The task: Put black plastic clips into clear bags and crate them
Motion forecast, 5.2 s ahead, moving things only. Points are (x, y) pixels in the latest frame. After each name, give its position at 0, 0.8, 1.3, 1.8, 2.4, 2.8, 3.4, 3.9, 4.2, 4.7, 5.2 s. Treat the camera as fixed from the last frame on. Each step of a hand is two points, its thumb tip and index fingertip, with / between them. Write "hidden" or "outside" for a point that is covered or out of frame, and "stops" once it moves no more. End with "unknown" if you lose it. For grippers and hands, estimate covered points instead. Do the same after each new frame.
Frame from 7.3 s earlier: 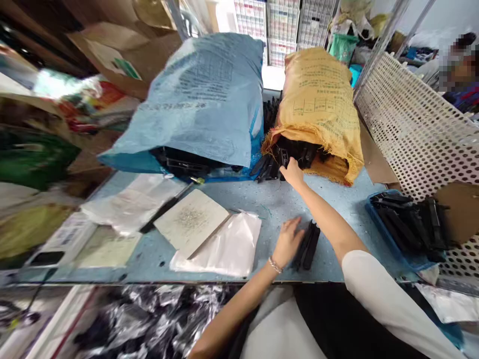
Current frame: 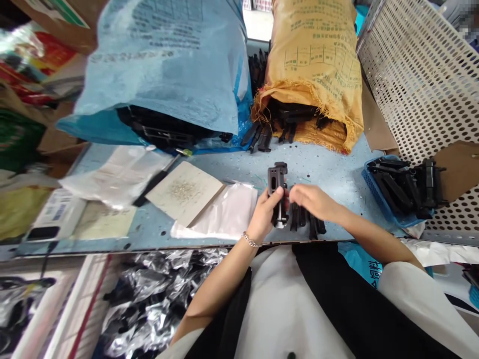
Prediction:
pair of black plastic clips: (317, 226) (317, 226) (317, 226) (317, 226) (317, 226) (328, 205) (333, 213) stops
pair of black plastic clips: (298, 217) (298, 217) (298, 217) (298, 217) (298, 217) (313, 210) (319, 208) stops
pair of black plastic clips: hidden (297, 206) (297, 206) (297, 206) (297, 206) (297, 206) (297, 206) (304, 205) (434, 175) (407, 179) hidden
pair of black plastic clips: (278, 193) (283, 207) (288, 204) stops
pair of black plastic clips: hidden (289, 130) (278, 170) (286, 200) (272, 201) (263, 205) (266, 212) (268, 214) (270, 216) (277, 214) (290, 206)
left hand: (284, 187)/(285, 187) (276, 197)/(275, 189) (273, 169)/(271, 165) (294, 198)/(279, 177) (278, 189)/(276, 181) (274, 194)/(268, 186) (264, 200)/(266, 200) (268, 203)/(271, 202) (269, 204)/(272, 203) (279, 201)/(279, 200) (287, 198)/(287, 192)
right hand: (288, 196)/(291, 205) (288, 138)/(294, 136) (294, 173)/(290, 182) (288, 184)/(298, 193) (281, 232)/(289, 228) (311, 212)/(313, 210) (330, 198)/(328, 194) (308, 209)/(307, 203) (426, 186)/(433, 175) (368, 171)/(364, 167) (309, 140)/(302, 128)

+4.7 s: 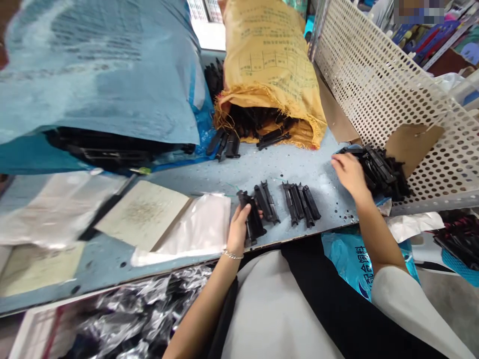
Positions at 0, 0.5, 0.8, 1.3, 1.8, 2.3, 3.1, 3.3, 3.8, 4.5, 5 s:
pair of black plastic clips: (251, 217) (266, 208) (259, 204) stops
pair of black plastic clips: (273, 138) (271, 138) (255, 141) (254, 209) (236, 205) (233, 203) (238, 219) (210, 227) (230, 201) (210, 193) (215, 235)
small clear plastic bag: hidden hidden hidden hidden hidden hidden hidden hidden (206, 225) (198, 229) (194, 227)
left hand: (252, 205)/(254, 204) (262, 200)/(262, 195) (257, 194)/(248, 180) (252, 198)/(261, 194) unknown
right hand: (334, 162)/(331, 158) (278, 141)/(269, 130) (263, 156)/(262, 141) (257, 185)/(267, 189) (249, 234)/(261, 235) (281, 238)/(285, 247) (248, 232)/(249, 228) (231, 245)/(229, 230) (238, 217)/(239, 221) (213, 205)/(210, 213) (232, 227)/(224, 252)

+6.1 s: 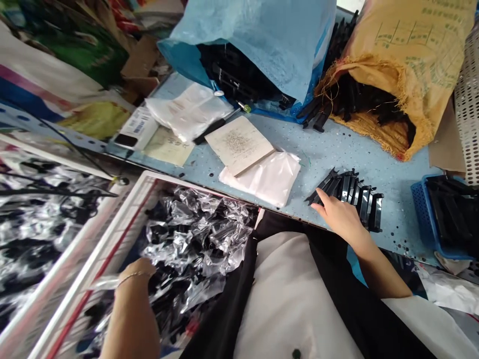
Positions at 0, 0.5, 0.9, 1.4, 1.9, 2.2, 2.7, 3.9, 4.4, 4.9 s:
pair of black plastic clips: (347, 187) (347, 187) (347, 187) (347, 187) (347, 187) (347, 187) (347, 187) (292, 194) (281, 187) (248, 197)
pair of black plastic clips: (324, 188) (313, 185) (292, 190) (288, 190) (285, 185) (243, 193) hidden hidden hidden hidden
small clear plastic bag: hidden (279, 178) (278, 178) (279, 176) (285, 183) (248, 189) hidden hidden hidden hidden
small clear plastic bag: hidden hidden hidden hidden hidden hidden hidden (278, 178) (280, 183) (248, 195)
left hand: (169, 245)/(163, 245) (282, 181)/(281, 184) (268, 175)/(270, 174) (269, 186)/(281, 167) (283, 220)/(304, 203) (264, 226)/(275, 211) (158, 215)/(150, 216) (265, 181)/(273, 173) (284, 215)/(300, 197) (262, 228)/(274, 212)
right hand: (313, 205)/(315, 193) (320, 197)/(321, 191) (299, 202)/(293, 205) (290, 197)/(287, 199) (295, 203)/(298, 211) (276, 217)/(273, 206) (300, 212)/(295, 206) (294, 204)/(298, 210) (290, 198)/(291, 201) (271, 215)/(269, 206)

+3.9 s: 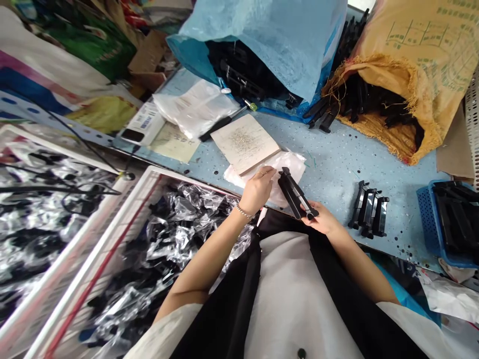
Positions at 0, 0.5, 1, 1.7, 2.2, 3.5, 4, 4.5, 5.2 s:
pair of black plastic clips: (379, 214) (379, 214) (379, 214) (379, 214) (379, 214) (379, 214) (379, 214) (377, 215) (309, 193)
pair of black plastic clips: (363, 207) (363, 207) (363, 207) (363, 207) (363, 207) (272, 194) hidden hidden hidden
pair of black plastic clips: (296, 194) (286, 187) (253, 196) hidden hidden hidden hidden hidden hidden
small clear plastic bag: (283, 177) (286, 183) (253, 194) hidden hidden hidden hidden hidden hidden
small clear plastic bag: hidden hidden hidden hidden (282, 179) (272, 192) hidden hidden hidden
left hand: (270, 180)/(278, 172) (289, 215)/(306, 198) (267, 227)/(280, 212) (223, 191)/(222, 182) (280, 179)/(277, 183) (285, 229)/(291, 213) (187, 183)/(181, 177) (289, 182)/(289, 183) (276, 175)/(275, 179)
right hand: (299, 205)/(302, 211) (295, 198)/(296, 201) (276, 215)/(273, 206) (350, 196)/(348, 191) (370, 204)/(373, 209) (294, 216)/(290, 208) (329, 208)/(326, 202) (375, 222)/(382, 217) (313, 205)/(311, 207)

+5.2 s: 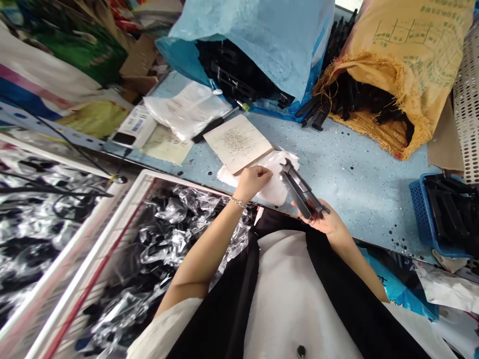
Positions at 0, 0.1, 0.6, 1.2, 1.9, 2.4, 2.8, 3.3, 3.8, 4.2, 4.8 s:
pair of black plastic clips: (302, 190) (299, 191) (304, 188) (283, 189) (112, 262) hidden hidden hidden hidden hidden hidden
pair of black plastic clips: hidden hidden hidden hidden hidden hidden (323, 108) (314, 133) (338, 183) (342, 191) (343, 194)
small clear plastic bag: (275, 179) (276, 179) (275, 178) (284, 182) (111, 265) hidden hidden hidden hidden hidden hidden
left hand: (269, 175)/(270, 178) (269, 175)/(270, 178) (263, 175)/(273, 175) (294, 215)/(309, 200) (146, 235)/(139, 239) (192, 196)/(187, 188) (325, 125)/(318, 106) (316, 136)/(313, 125) (355, 182)/(346, 175) (368, 190)/(358, 186) (370, 186)/(356, 163)
right hand: (306, 202)/(305, 204) (306, 201)/(304, 201) (304, 201)/(302, 201) (293, 197)/(292, 199) (293, 204)/(291, 201) (306, 199)/(303, 198) (341, 190)/(336, 189) (338, 186)/(333, 185) (352, 167)/(347, 158) (358, 181)/(358, 179) (367, 182)/(370, 183)

